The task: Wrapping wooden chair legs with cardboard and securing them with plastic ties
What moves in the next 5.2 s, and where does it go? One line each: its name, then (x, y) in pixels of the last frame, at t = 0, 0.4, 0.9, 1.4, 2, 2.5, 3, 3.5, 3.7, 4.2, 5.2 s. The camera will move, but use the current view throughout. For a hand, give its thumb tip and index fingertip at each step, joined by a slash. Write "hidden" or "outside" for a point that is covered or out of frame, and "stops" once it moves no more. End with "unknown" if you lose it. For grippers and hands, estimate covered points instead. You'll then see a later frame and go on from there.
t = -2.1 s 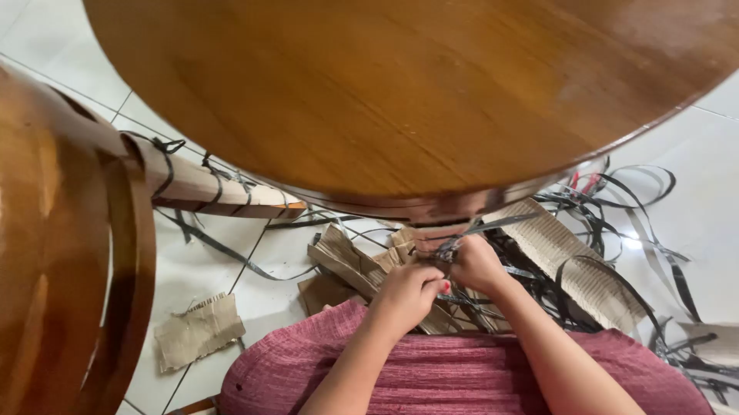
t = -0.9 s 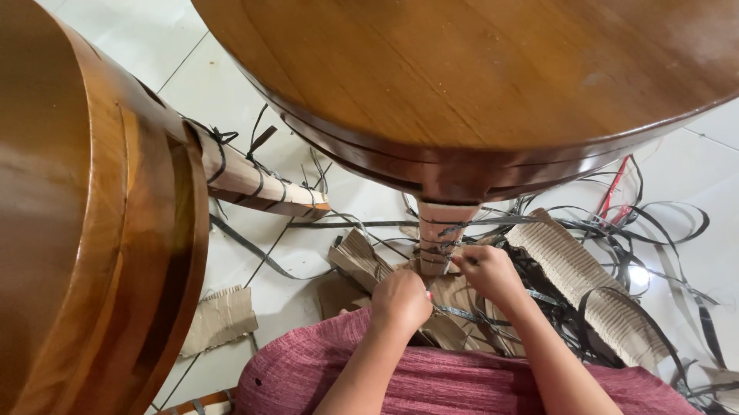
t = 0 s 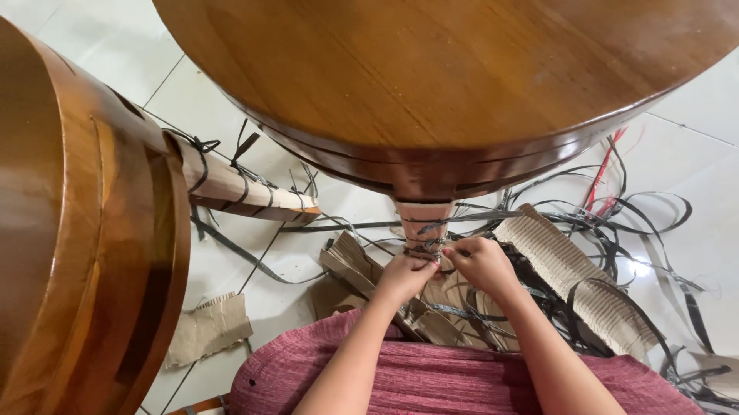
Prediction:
black plastic tie: (434, 249) (438, 256) (438, 264) (438, 261) (435, 255) (434, 255) (436, 252) (435, 250) (431, 250) (426, 256) (438, 247)
left hand: (440, 267)/(437, 269) (442, 261)/(441, 259) (441, 264)/(441, 262) (443, 269)/(440, 263) (438, 263)/(432, 267) (441, 268)/(439, 271) (439, 270)/(442, 264) (422, 277)/(425, 277) (418, 279)/(425, 284) (421, 309)/(424, 315) (467, 333)/(480, 327)
right hand: (446, 256)/(451, 263) (459, 273)/(468, 283) (451, 311)/(453, 324) (441, 271)/(442, 268) (443, 269)/(443, 262) (442, 261)/(439, 255) (446, 265)/(445, 242) (454, 257)/(452, 247) (449, 254)/(450, 247) (501, 249)/(507, 239) (544, 318)/(564, 340)

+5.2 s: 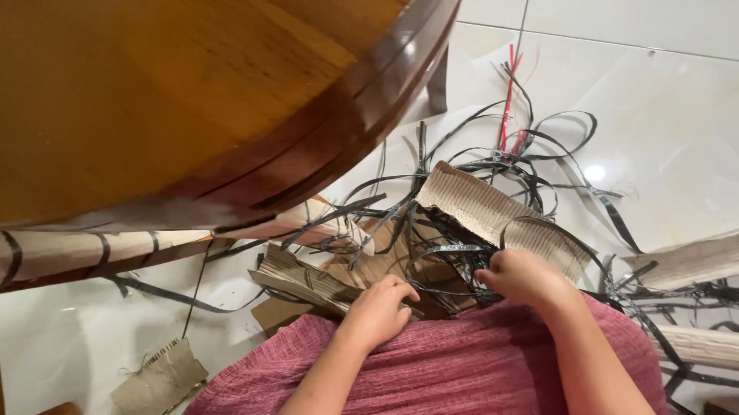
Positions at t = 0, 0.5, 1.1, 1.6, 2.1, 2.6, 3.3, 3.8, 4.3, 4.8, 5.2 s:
left hand: (406, 312)/(419, 301) (398, 318)/(400, 311) (399, 307)/(410, 289) (411, 309)/(416, 313) (421, 303)/(421, 308) (484, 322)/(464, 283) (416, 251)/(409, 236) (435, 320)/(436, 292) (434, 311)/(428, 281) (432, 308)/(428, 280) (437, 291)/(430, 255)
right hand: (475, 275)/(497, 290) (452, 268)/(450, 265) (441, 261)/(434, 266) (429, 285)/(425, 290) (458, 269)/(459, 285) (451, 274)/(454, 296) (500, 212)/(497, 232) (466, 264)/(483, 279) (464, 263)/(467, 263) (459, 261)/(482, 253) (448, 262)/(451, 268)

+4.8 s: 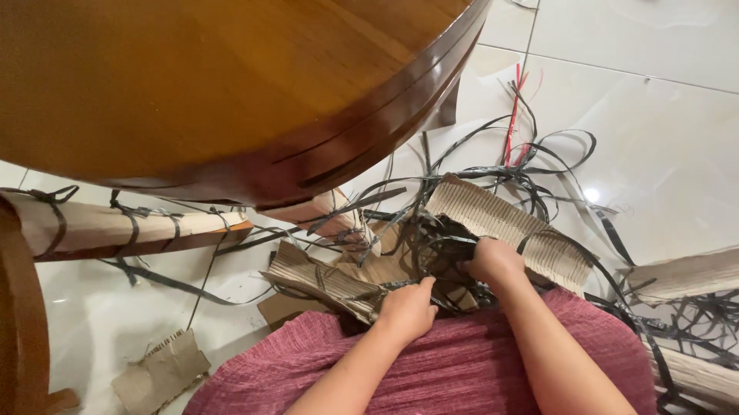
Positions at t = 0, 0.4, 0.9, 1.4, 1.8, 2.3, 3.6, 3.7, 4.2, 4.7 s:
round wooden chair: (214, 58) (214, 58) (214, 58) (214, 58) (214, 58) (214, 58) outside outside outside outside
long black plastic tie: (457, 249) (444, 252) (465, 239) (462, 256) (440, 265) (479, 235) (514, 187) (508, 195) (423, 203) (485, 209)
left hand: (434, 310)/(431, 282) (441, 291)/(435, 256) (455, 269)/(458, 272) (423, 246)/(438, 264) (411, 239)/(425, 258) (389, 265)/(384, 257) (332, 233)/(314, 197) (326, 229)/(309, 192) (293, 225)/(273, 194) (395, 272)/(333, 212)
right hand: (461, 266)/(482, 261) (452, 265)/(454, 270) (490, 227)/(485, 231) (496, 200)/(505, 217) (440, 284)/(456, 290) (488, 192)/(479, 229) (477, 158)/(492, 207) (466, 159)/(489, 228) (384, 183)/(399, 213) (461, 207)/(464, 198)

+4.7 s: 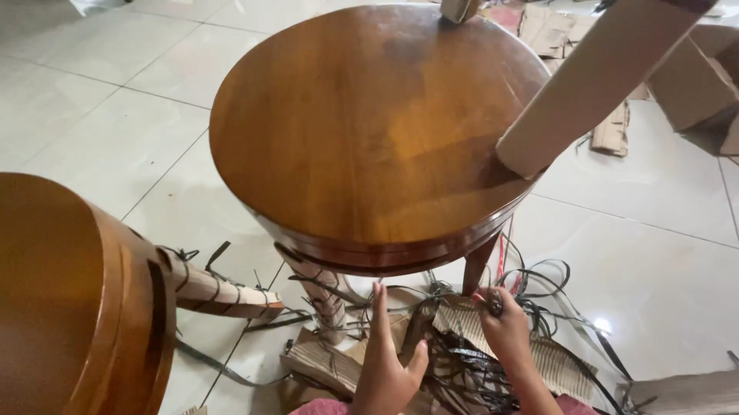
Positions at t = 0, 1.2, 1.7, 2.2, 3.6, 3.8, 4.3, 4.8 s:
round wooden chair: (379, 127) (385, 145) (400, 129) (386, 117) (351, 145) (346, 157) stops
long black plastic tie: (494, 305) (469, 306) (467, 304) (448, 305) (387, 351) (423, 349) (434, 362) (426, 353)
folded cardboard strip: (327, 363) (327, 363) (327, 363) (327, 363) (327, 363) (327, 363) (342, 375) (348, 360)
left hand: (423, 342)/(380, 287) (320, 322)/(298, 313) (328, 302)/(297, 277) (405, 357)/(408, 294) outside/(389, 413) (403, 408)/(392, 398) outside (425, 412)/(426, 414)
right hand: (474, 302)/(476, 295) (453, 315)/(461, 297) (450, 315)/(456, 297) (427, 309)/(446, 309) (373, 344)/(388, 310) (419, 355)/(422, 344) (430, 373)/(434, 371) (415, 368)/(422, 372)

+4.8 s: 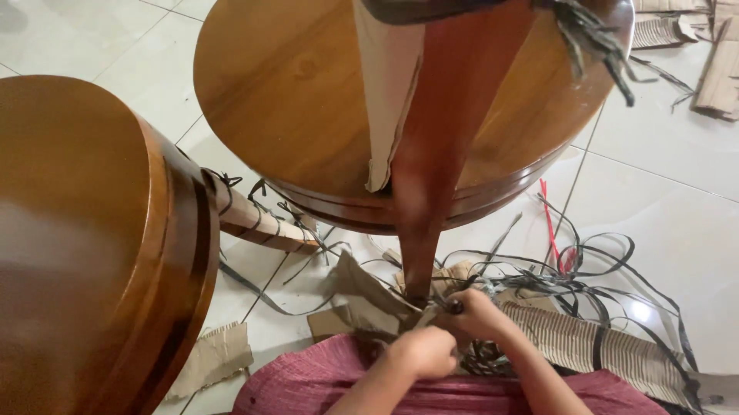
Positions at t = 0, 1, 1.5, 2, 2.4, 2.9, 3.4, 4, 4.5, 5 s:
long black plastic tie: (455, 307) (479, 294) (480, 291) (442, 318) (474, 289) (469, 289) (469, 273) (469, 305) (461, 315) (458, 320)
folded cardboard strip: (375, 302) (416, 308) (411, 290) (359, 302) (374, 298) (434, 329) (405, 282) stops
left hand: (449, 361)/(449, 363) (414, 305)/(406, 277) (400, 287)/(397, 283) (332, 290)/(348, 286) (347, 276)/(351, 275) (406, 317)/(411, 305) (383, 260)/(375, 245) (456, 328)/(461, 310) (456, 308)/(463, 297) (445, 317)/(467, 295)
right hand: (442, 320)/(449, 324) (455, 329)/(442, 285) (449, 304)/(462, 299) (439, 328)/(443, 320) (461, 300)/(463, 292) (454, 309)/(435, 287) (441, 271)/(447, 266) (470, 331)/(464, 330) (484, 344)/(477, 322) (474, 330)/(466, 309)

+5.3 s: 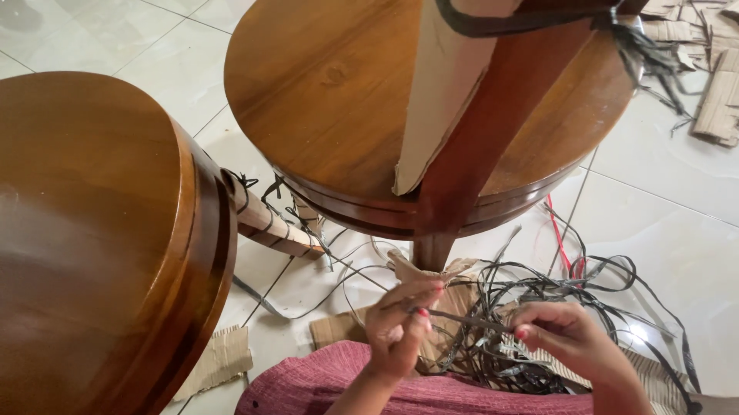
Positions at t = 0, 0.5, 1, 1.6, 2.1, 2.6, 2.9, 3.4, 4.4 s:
long black plastic tie: (471, 322) (485, 300) (471, 313) (448, 329) (450, 328) (436, 331) (419, 297) (455, 280) (442, 276)
folded cardboard strip: (423, 274) (430, 284) (429, 279) (418, 274) (416, 274) (412, 273) (417, 257) (414, 256) (421, 253)
left hand: (421, 308)/(438, 299) (421, 278)/(408, 265) (414, 263)/(407, 256) (409, 251)/(409, 250) (419, 243)/(422, 234) (417, 240)/(405, 242) (418, 261)/(413, 257) (436, 275)/(434, 262) (437, 286)/(440, 262)
right hand: (517, 334)/(509, 338) (498, 293)/(494, 294) (471, 258)/(471, 249) (443, 271)/(458, 228) (418, 259)/(437, 232) (413, 252)/(435, 233) (420, 252)/(434, 245) (466, 298)/(470, 280) (445, 278)/(446, 272)

